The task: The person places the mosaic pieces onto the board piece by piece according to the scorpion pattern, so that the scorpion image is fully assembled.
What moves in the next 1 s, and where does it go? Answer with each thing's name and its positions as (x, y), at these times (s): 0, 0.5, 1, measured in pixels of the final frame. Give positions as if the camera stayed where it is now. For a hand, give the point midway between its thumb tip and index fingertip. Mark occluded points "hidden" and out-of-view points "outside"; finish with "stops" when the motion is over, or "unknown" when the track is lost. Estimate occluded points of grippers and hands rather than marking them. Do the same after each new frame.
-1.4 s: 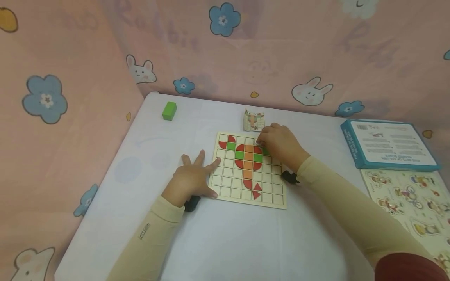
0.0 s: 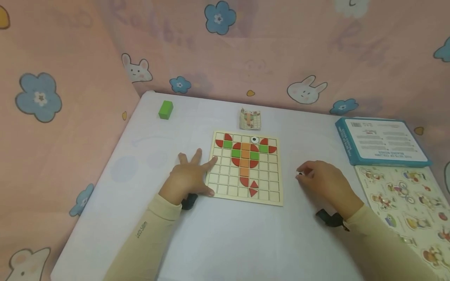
white round eye piece with black dot: (300, 173) (251, 132) (237, 139)
right hand: (303, 174) (256, 138) (244, 140)

